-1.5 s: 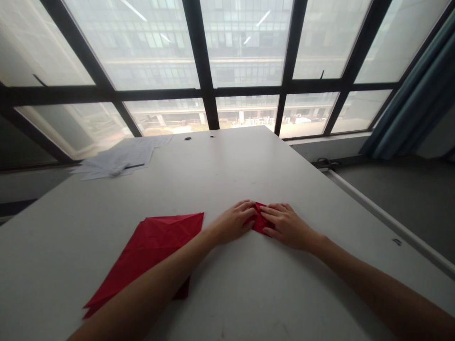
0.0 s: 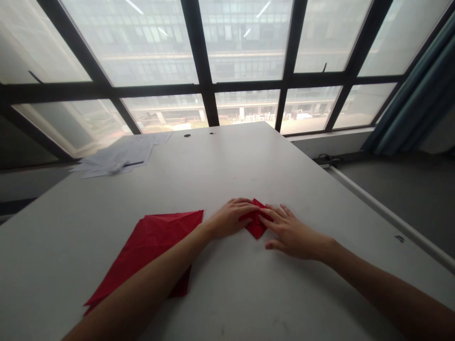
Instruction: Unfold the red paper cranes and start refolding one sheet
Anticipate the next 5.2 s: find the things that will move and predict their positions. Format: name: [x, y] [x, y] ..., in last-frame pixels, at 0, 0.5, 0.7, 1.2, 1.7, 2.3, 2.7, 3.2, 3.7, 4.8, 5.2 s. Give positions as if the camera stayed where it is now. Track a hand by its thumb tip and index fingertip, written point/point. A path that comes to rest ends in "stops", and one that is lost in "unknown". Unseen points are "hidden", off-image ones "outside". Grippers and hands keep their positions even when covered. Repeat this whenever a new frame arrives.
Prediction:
left hand: [253, 220]/[263, 211] [251, 219]/[262, 212] [251, 219]/[261, 213] [254, 223]/[266, 220] [254, 224]/[266, 221] [253, 224]/[265, 221] [253, 223]/[264, 221] [253, 224]/[266, 224] [253, 224]/[264, 221] [253, 224]/[264, 224] [256, 225]/[261, 219]
right hand: [266, 246]/[255, 216] [263, 239]/[256, 222] [263, 237]/[255, 224] [268, 218]/[259, 211] [267, 216]/[260, 209] [266, 213]/[260, 200] [266, 213]/[261, 199] [263, 225]/[260, 199] [260, 228]/[259, 198] [266, 213]/[261, 200] [265, 219]/[260, 203]

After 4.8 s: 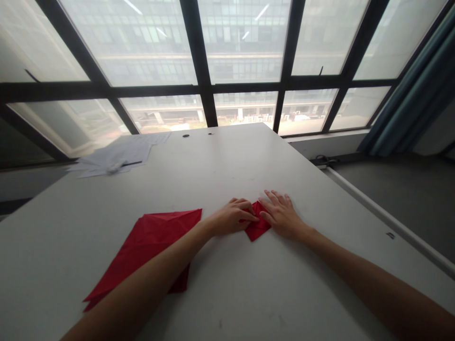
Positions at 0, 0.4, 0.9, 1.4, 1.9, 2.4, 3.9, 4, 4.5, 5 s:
small folded red paper: [257, 221] [257, 219] [253, 219] [250, 220] [252, 216] [252, 210] [257, 209] [257, 209] [257, 209] [259, 204]
left hand: [251, 223]/[261, 223] [253, 224]/[259, 217] [244, 213]/[253, 204] [244, 208]/[252, 208] [252, 218]/[255, 208] [253, 215]/[253, 206] [246, 215]/[255, 215] [245, 215]/[255, 215] [249, 212]/[253, 213] [250, 210]/[256, 208]
right hand: [263, 212]/[258, 199] [263, 218]/[258, 202] [270, 218]/[254, 198] [268, 222]/[253, 214] [266, 221]/[259, 222] [266, 215]/[255, 212] [265, 225]/[262, 215] [265, 224]/[262, 215] [267, 216]/[262, 216] [271, 202]/[269, 205]

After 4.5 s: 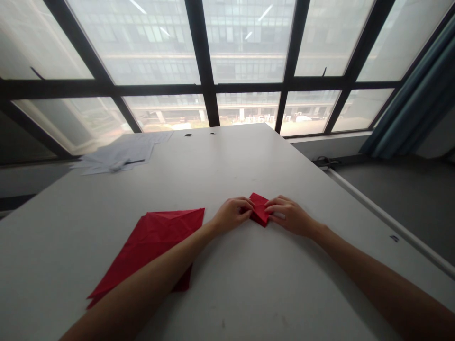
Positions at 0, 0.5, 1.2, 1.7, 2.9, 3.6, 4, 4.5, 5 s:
small folded red paper: [259, 209] [263, 204] [265, 202] [262, 205] [259, 204] [257, 202] stops
left hand: [251, 212]/[256, 213] [253, 210]/[259, 208] [264, 220]/[267, 214] [259, 213]/[267, 207] [258, 218]/[263, 213] [252, 214]/[257, 217] [257, 221]/[259, 217] stops
right hand: [270, 216]/[265, 216] [275, 202]/[272, 205] [274, 199]/[275, 204] [282, 203]/[272, 203] [273, 214]/[263, 216] [277, 218]/[257, 212] [277, 220]/[259, 215] [276, 203]/[274, 195] [272, 206]/[268, 212]

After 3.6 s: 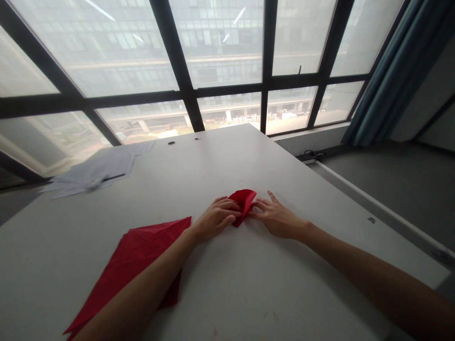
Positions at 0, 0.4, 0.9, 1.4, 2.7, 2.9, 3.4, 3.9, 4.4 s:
left hand: [237, 217]/[244, 219] [244, 223]/[247, 219] [243, 219]/[244, 221] [244, 221]/[246, 221] [238, 210]/[245, 202] [238, 211]/[242, 209] [247, 220]/[249, 202] [250, 226]/[251, 202] [248, 225]/[250, 203]
right hand: [264, 218]/[244, 214] [265, 219]/[247, 217] [261, 203]/[258, 195] [257, 206]/[254, 212] [261, 201]/[254, 194] [259, 204]/[252, 199] [256, 213]/[253, 196] [243, 224]/[245, 203] [257, 215]/[273, 196]

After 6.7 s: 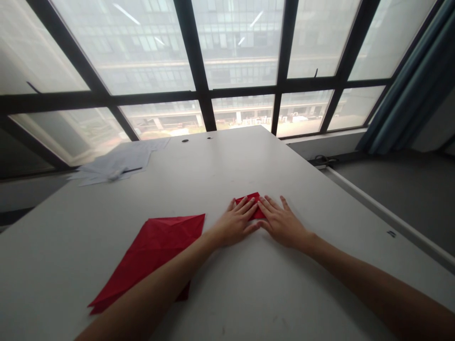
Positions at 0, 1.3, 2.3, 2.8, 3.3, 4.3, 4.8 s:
left hand: [260, 227]/[261, 203] [246, 209]/[244, 202] [247, 208]/[250, 210] [255, 224]/[259, 215] [254, 219]/[255, 218] [249, 212]/[255, 204] [256, 221]/[264, 210]
right hand: [258, 222]/[256, 202] [266, 212]/[267, 207] [272, 202]/[268, 205] [278, 211]/[263, 210] [264, 232]/[260, 220] [268, 210]/[262, 203] [266, 213]/[262, 214]

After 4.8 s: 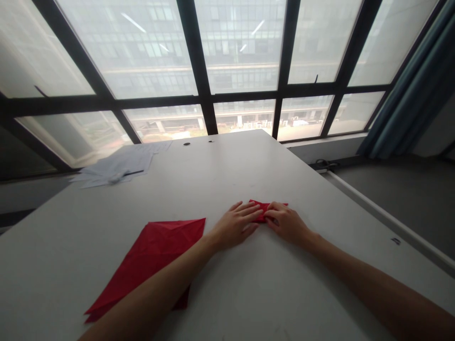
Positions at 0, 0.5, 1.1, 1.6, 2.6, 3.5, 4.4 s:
left hand: [257, 226]/[266, 214] [260, 234]/[266, 214] [258, 231]/[264, 211] [259, 229]/[263, 211] [257, 224]/[261, 212] [253, 220]/[257, 208] [244, 211]/[242, 213]
right hand: [268, 218]/[263, 218] [275, 211]/[269, 207] [266, 220]/[263, 207] [266, 219]/[261, 216] [262, 226]/[260, 219] [261, 231]/[257, 229] [265, 232]/[263, 237]

